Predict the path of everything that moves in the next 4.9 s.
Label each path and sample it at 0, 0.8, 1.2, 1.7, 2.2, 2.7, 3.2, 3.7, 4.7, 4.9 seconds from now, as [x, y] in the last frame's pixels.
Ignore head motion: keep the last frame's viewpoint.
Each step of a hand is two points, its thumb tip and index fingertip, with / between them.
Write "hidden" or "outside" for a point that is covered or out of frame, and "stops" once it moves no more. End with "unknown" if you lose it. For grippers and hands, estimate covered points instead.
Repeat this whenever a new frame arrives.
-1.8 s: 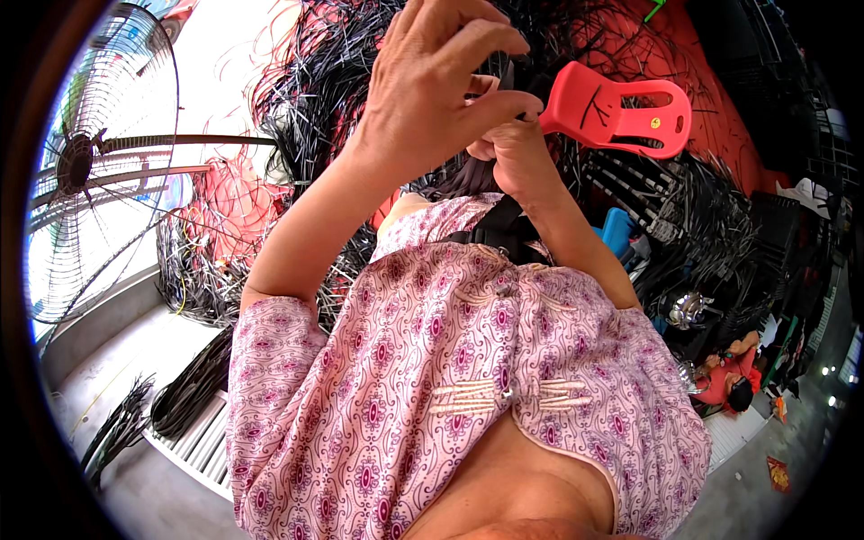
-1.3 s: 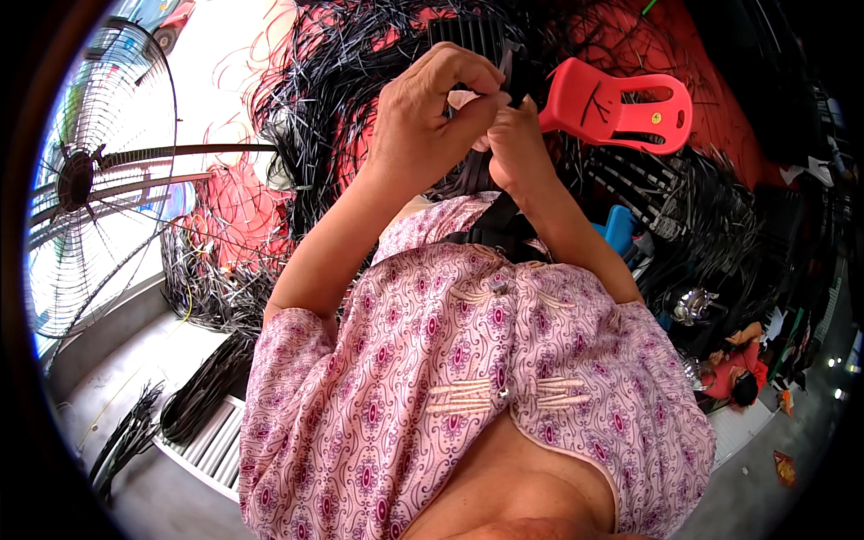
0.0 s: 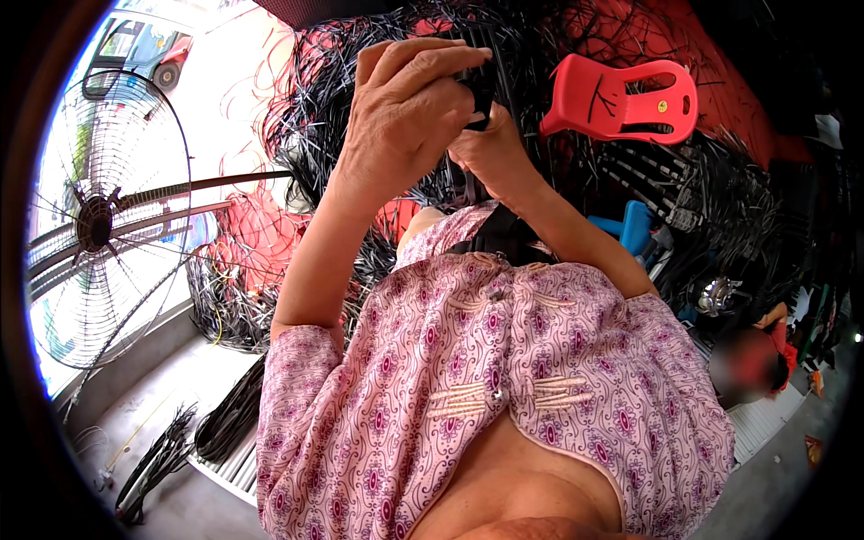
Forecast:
bundle of black plastic strips: [479, 97] [465, 147] [499, 131] [498, 147] [487, 149] [503, 129] [491, 95] [450, 93] [520, 162] [525, 160]
left hand: [468, 113]/[460, 104] [446, 95]/[450, 92] [409, 88]/[417, 84] [390, 111]/[396, 109] [435, 98]/[437, 92] [508, 99]/[506, 62] [509, 131]/[494, 114] [255, 176]/[255, 165] [506, 191]/[508, 177] [503, 185]/[496, 189]
right hand: [430, 131]/[437, 119] [421, 168]/[416, 142] [452, 141]/[452, 109] [514, 88]/[492, 112] [478, 111]/[462, 125] [473, 144]/[461, 136] outside [750, 38]/[739, 63] [498, 148]/[503, 148] [509, 147]/[498, 169]

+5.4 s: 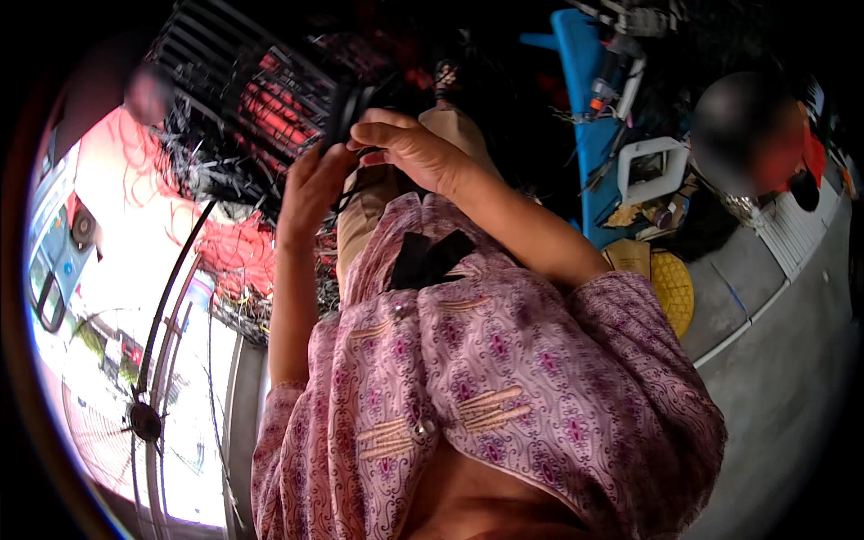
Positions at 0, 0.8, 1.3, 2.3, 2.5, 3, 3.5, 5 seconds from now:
bundle of black plastic strips: [343, 119] [304, 108] [274, 113] [222, 122] [256, 82] [267, 104] [258, 82] [240, 94]
gray and red pneumatic staple gun: [610, 70] [610, 70] [624, 69] [431, 47] [426, 54] [426, 41] [394, 33] [347, 36]
left hand: [336, 150]/[346, 161] [309, 114]/[319, 128] [284, 116]/[294, 124] [241, 126]/[244, 129] [277, 72]/[279, 70] [290, 76]/[277, 57] [277, 65]/[279, 65] [254, 81]/[260, 85]
right hand: [362, 126]/[348, 123] [588, 68]/[609, 73] [621, 84]/[627, 89] [483, 93]/[496, 73] [477, 103]/[489, 85] [478, 95]/[491, 79] [459, 86]/[473, 68] [424, 78]/[438, 63]

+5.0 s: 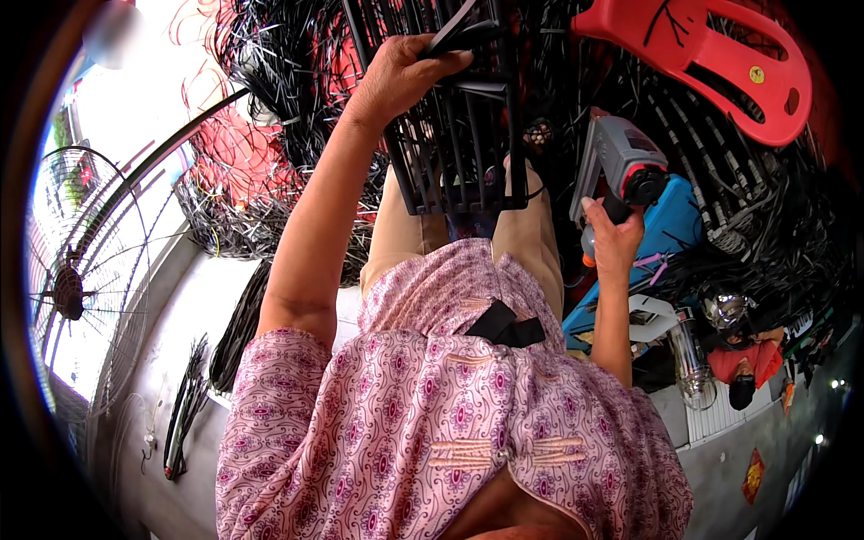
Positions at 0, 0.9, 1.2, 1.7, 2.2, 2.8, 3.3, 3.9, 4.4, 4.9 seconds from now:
bundle of black plastic strips: [432, 51] [462, 35] [464, 41] [442, 88] [441, 66] [443, 45] [436, 39] [444, 44] stops
gray and red pneumatic staple gun: [622, 167] [617, 171] [619, 168] [620, 162] [622, 141] [598, 126] [581, 120] [576, 110] [645, 90] [566, 100]
left hand: [465, 60]/[456, 62] [491, 43]/[491, 48] [498, 59]/[504, 55] [467, 88]/[487, 67] [491, 69]/[491, 46] [487, 44]/[476, 47] [478, 38]/[460, 42] stops
right hand: [589, 199]/[606, 195] [584, 202]/[603, 194] [588, 199]/[606, 192] [588, 194]/[607, 186] [588, 178]/[604, 174] [574, 175]/[595, 148] [569, 171]/[589, 133] [569, 163]/[588, 121] [611, 142]/[628, 126] [594, 141]/[592, 101]

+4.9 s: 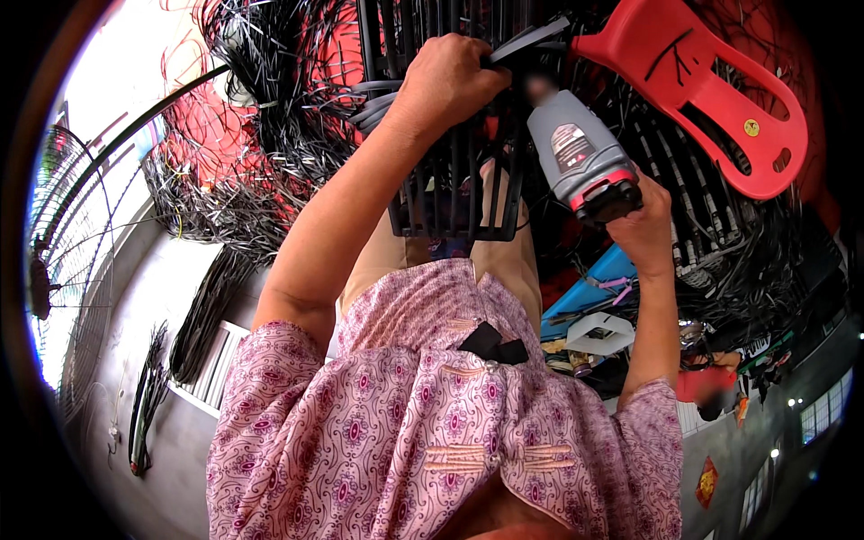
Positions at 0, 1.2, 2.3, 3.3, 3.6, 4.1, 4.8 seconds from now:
bundle of black plastic strips: [462, 70] [462, 72] [469, 69] [474, 60] [447, 55] [325, 87] [453, 80]
gray and red pneumatic staple gun: [581, 151] [583, 150] [629, 180] [616, 210] [615, 216] [618, 220] [622, 209]
left hand: [508, 75]/[484, 63] [506, 77]/[485, 66] [515, 82]/[497, 57] [509, 85]/[499, 73] [492, 64]/[492, 73] [336, 44]/[355, 49] [492, 110]/[494, 103]
right hand: [599, 196]/[607, 159] [610, 192]/[618, 138] [602, 225]/[616, 210] [586, 246]/[596, 245] stops

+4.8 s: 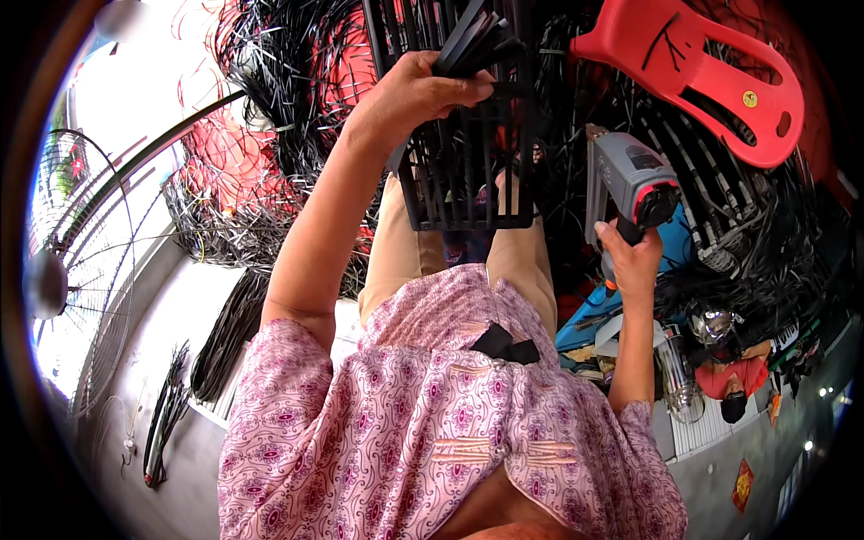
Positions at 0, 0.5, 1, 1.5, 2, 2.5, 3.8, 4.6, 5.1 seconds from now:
bundle of black plastic strips: [448, 65] [467, 55] [464, 61] [462, 66] [462, 66] [463, 65] [472, 54] [469, 61] [467, 69]
gray and red pneumatic staple gun: [630, 182] [634, 147] [597, 129] [589, 122] [585, 123] [575, 116] [623, 185] [610, 160] [581, 140]
left hand: [486, 87]/[489, 84] [499, 64]/[477, 70] [501, 63]/[477, 60] [503, 64]/[484, 58] [503, 63]/[482, 60] [503, 62]/[484, 60] [509, 74]/[503, 52] [512, 63]/[487, 62] [514, 64]/[493, 59]
right hand: [602, 225]/[615, 223] [609, 197]/[619, 193] [605, 184]/[612, 144] [605, 170]/[612, 124] [611, 163]/[613, 111] [611, 158]/[609, 104] [600, 228]/[612, 222] [590, 209]/[599, 198] [596, 178]/[608, 133]

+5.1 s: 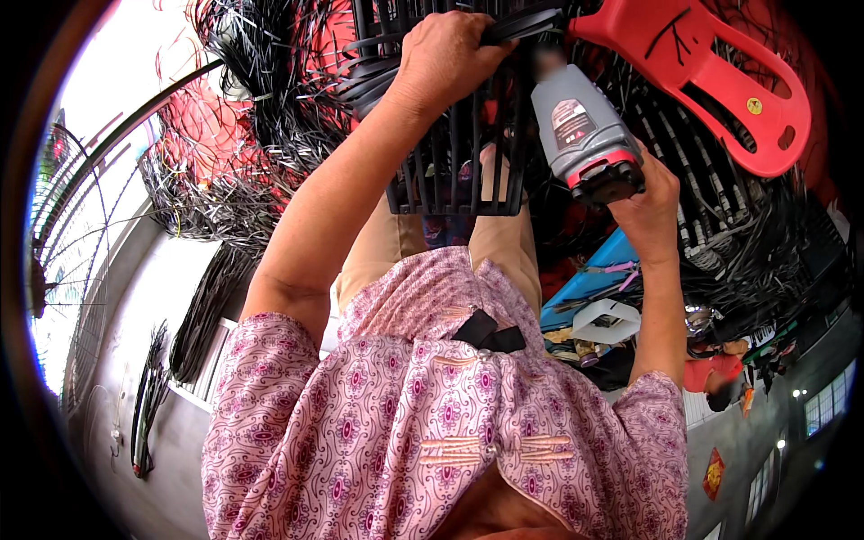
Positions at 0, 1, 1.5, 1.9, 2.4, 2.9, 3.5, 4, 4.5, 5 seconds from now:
bundle of black plastic strips: [462, 43] [460, 48] [462, 48] [463, 32] [493, 26] [459, 23] [472, 22] [474, 21] [472, 20] [477, 11]
gray and red pneumatic staple gun: [583, 132] [583, 125] [578, 122] [602, 136] [624, 196] [609, 74] [575, 46] [565, 43] [567, 48] [575, 56]
left hand: [517, 42]/[492, 34] [516, 44]/[494, 37] [518, 45]/[495, 38] [521, 41]/[502, 30] [524, 77]/[523, 45] [507, 32]/[489, 45] [514, 34]/[499, 43] [514, 31]/[497, 43] [505, 24]/[499, 48] [502, 27]/[494, 52]
right hand: [595, 174]/[614, 128] [605, 170]/[616, 116] [616, 167]/[616, 115] [602, 186]/[621, 151] [597, 231]/[608, 222] [588, 119]/[591, 104] [560, 63]/[554, 48] [556, 60]/[552, 44] [558, 68]/[555, 53] [556, 60]/[567, 44]

